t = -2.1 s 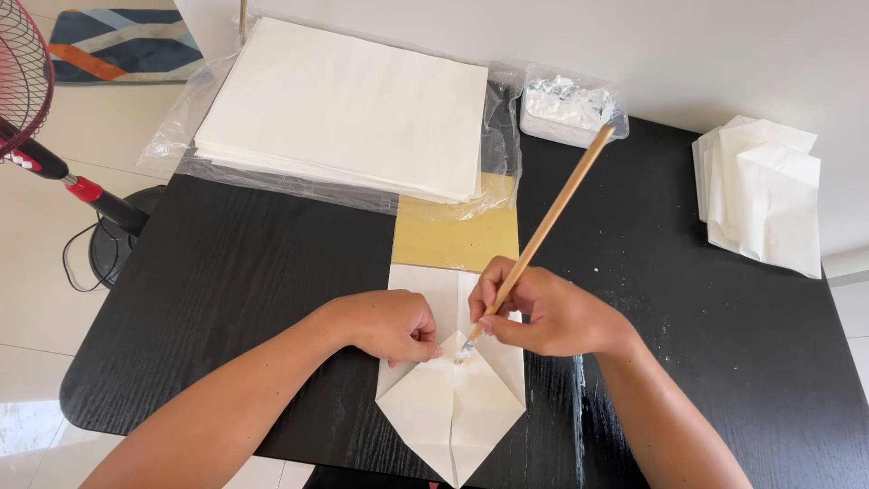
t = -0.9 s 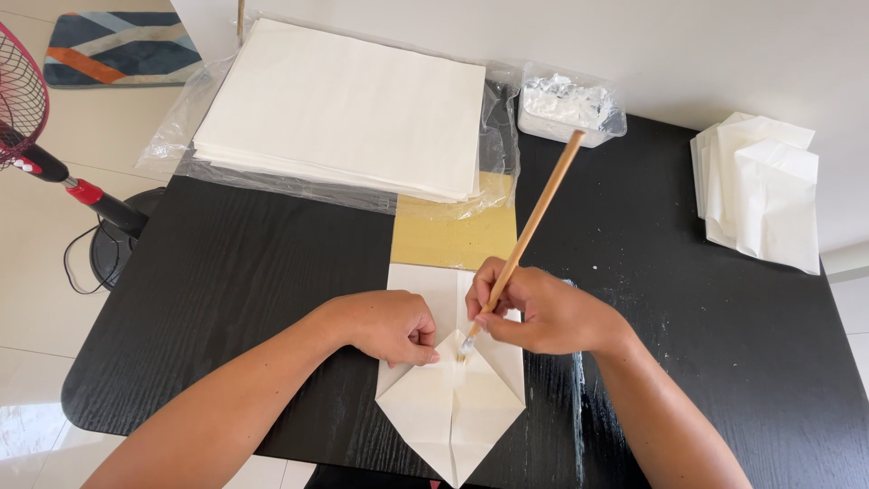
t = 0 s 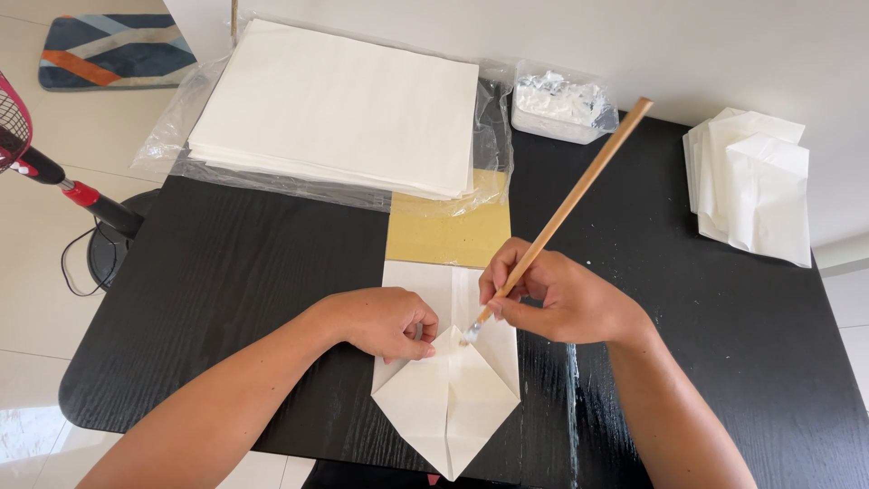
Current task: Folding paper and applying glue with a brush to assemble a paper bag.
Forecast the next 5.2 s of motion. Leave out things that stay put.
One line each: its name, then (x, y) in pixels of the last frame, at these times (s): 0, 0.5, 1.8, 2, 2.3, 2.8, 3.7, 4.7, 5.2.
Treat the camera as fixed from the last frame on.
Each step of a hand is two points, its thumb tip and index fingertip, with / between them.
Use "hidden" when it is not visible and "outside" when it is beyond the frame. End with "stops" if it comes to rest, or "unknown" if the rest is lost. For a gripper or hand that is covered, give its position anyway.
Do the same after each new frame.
wooden glue brush: (555, 221) (526, 233) (521, 245) (543, 225) (500, 233) (529, 230) (531, 234) (536, 234) (514, 243)
right hand: (495, 307)/(496, 290) (484, 312)/(484, 299) (483, 327)/(480, 317) (489, 309)/(489, 296) (474, 323)/(475, 303) (483, 322)/(490, 302) (490, 322)/(498, 303) (491, 324)/(497, 306) (478, 330)/(484, 311)

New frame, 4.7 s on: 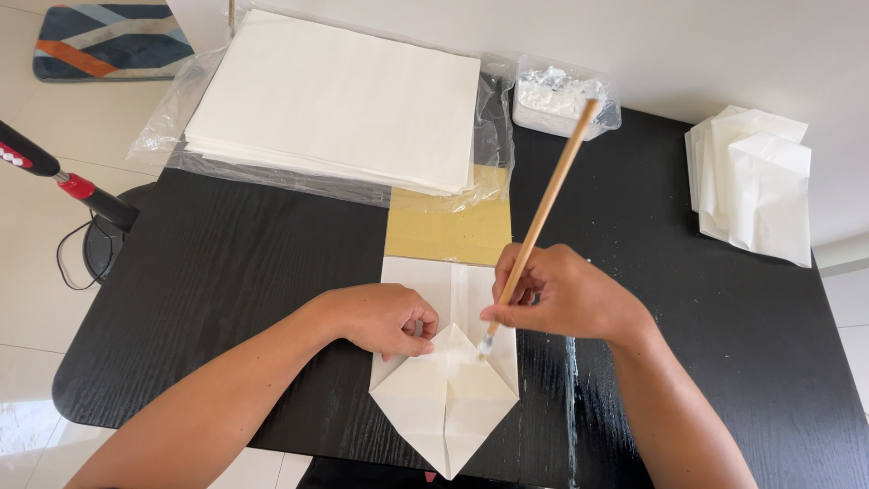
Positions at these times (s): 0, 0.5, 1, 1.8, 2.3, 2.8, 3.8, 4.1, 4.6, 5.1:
wooden glue brush: (538, 230) (516, 239) (526, 231) (523, 229) (525, 233) (519, 237) (531, 248) (537, 253) (552, 258) (562, 257)
left hand: (426, 352)/(418, 355) (426, 351)/(419, 355) (425, 351)/(416, 355) (423, 353)/(410, 358) (419, 368)/(408, 360) (420, 369)/(408, 360) (414, 372)/(406, 362) (412, 373)/(405, 364) (408, 374)/(401, 365) (397, 376)/(389, 370)
right hand: (492, 320)/(498, 303) (479, 326)/(485, 307) (474, 308)/(481, 293) (467, 307)/(473, 291) (465, 310)/(474, 294) (461, 312)/(468, 298) (462, 334)/(468, 311) (467, 333)/(473, 312) (473, 324)/(481, 308) (474, 328)/(482, 311)

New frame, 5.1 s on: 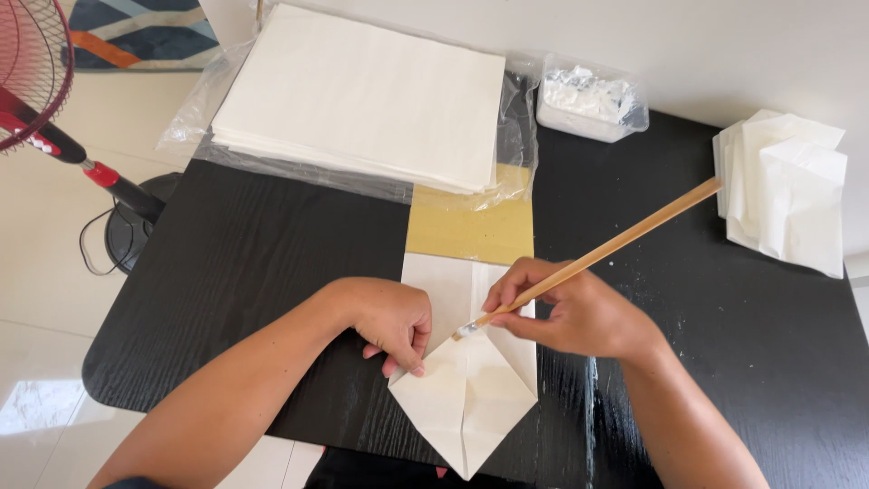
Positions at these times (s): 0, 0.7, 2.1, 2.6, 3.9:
wooden glue brush: (588, 259) (575, 267) (658, 244) (624, 259) (598, 286)
right hand: (495, 328)/(505, 311) (489, 332)/(500, 317) (528, 312)/(541, 299) (521, 312)/(527, 303) (510, 340)/(514, 322)

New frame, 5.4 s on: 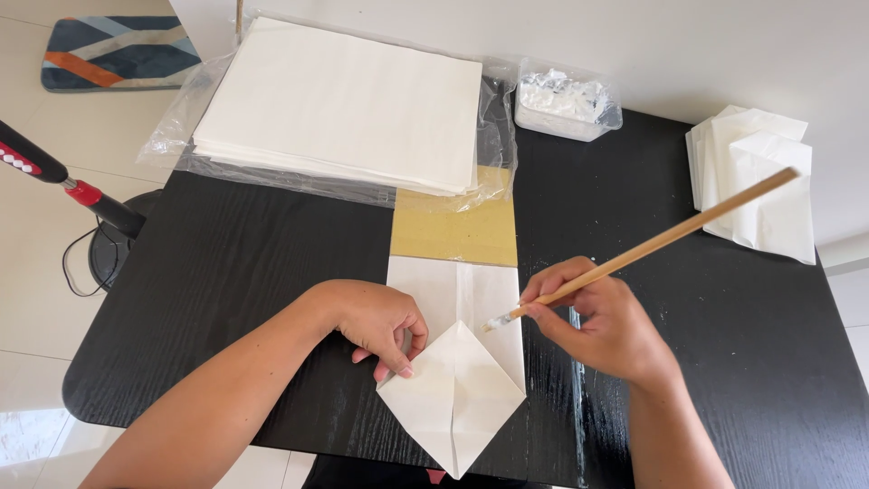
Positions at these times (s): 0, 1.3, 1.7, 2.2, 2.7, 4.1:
wooden glue brush: (641, 250) (625, 257) (617, 262) (610, 284) (610, 281) (665, 254)
right hand: (538, 314)/(545, 297) (529, 331)/(534, 313) (523, 343)/(529, 322) (501, 345)/(513, 327) (501, 326)/(512, 311) (542, 310)/(555, 295)

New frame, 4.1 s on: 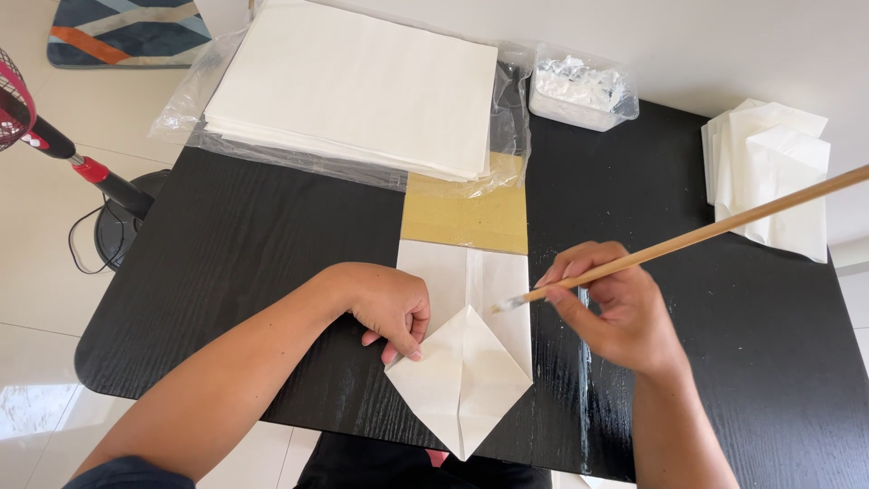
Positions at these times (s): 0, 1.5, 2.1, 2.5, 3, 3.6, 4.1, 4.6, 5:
wooden glue brush: (683, 240) (693, 224) (662, 132) (651, 129) stops
partly folded white paper bag: (462, 338) (461, 331) (464, 318) (465, 319) (460, 336) (459, 339) (462, 337) (460, 352) (460, 345)
left hand: (412, 356)/(404, 353) (417, 353)/(401, 352) (441, 370)/(397, 349) (414, 367)/(386, 343) (428, 383)/(413, 331) (432, 358)/(433, 341) (423, 374)/(458, 352) (429, 459)/(458, 388) (448, 414)/(456, 387)
right hand: (553, 296)/(567, 280) (600, 233)/(613, 229) (641, 96)/(637, 108) (606, 124)/(634, 109) (508, 351)/(515, 297) (485, 372)/(477, 350) (498, 382)/(467, 360) (499, 453)/(456, 386) (463, 425)/(456, 390)

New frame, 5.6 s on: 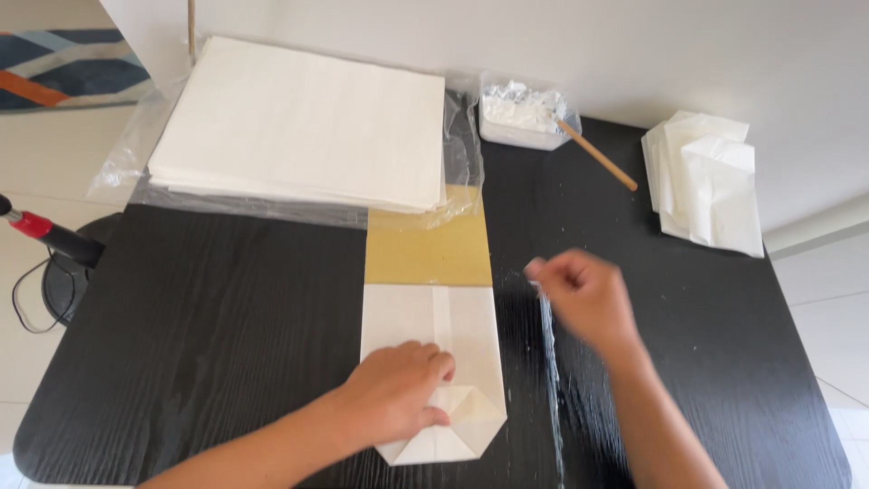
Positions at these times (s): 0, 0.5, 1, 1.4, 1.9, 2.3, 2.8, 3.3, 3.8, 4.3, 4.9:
wooden glue brush: (593, 152) (618, 133) (664, 177) (599, 355) (549, 404) (577, 405) (571, 415) (583, 414) (587, 414) (624, 426) (617, 423)
partly folded white paper bag: (437, 367) (432, 368) (435, 375) (426, 382) (431, 375) (430, 373) (428, 374) (428, 377) stops
left hand: (447, 424)/(444, 383) (433, 450)/(428, 435) (424, 467)/(428, 460) outside/(398, 486) outside/(434, 396) outside/(434, 399) (439, 488)/(433, 398) (444, 488)/(432, 400) (433, 481)/(433, 398) (436, 480)/(433, 398) outside/(431, 400)
right hand: (533, 267)/(541, 289) (601, 131)/(599, 121) (670, 169)/(647, 169) (612, 341)/(590, 347) (546, 400)/(541, 392) (572, 406)/(564, 395) (563, 416)/(557, 403) (562, 414)/(565, 413) (560, 409)/(571, 414) (563, 414)/(581, 419) (564, 410)/(581, 418)

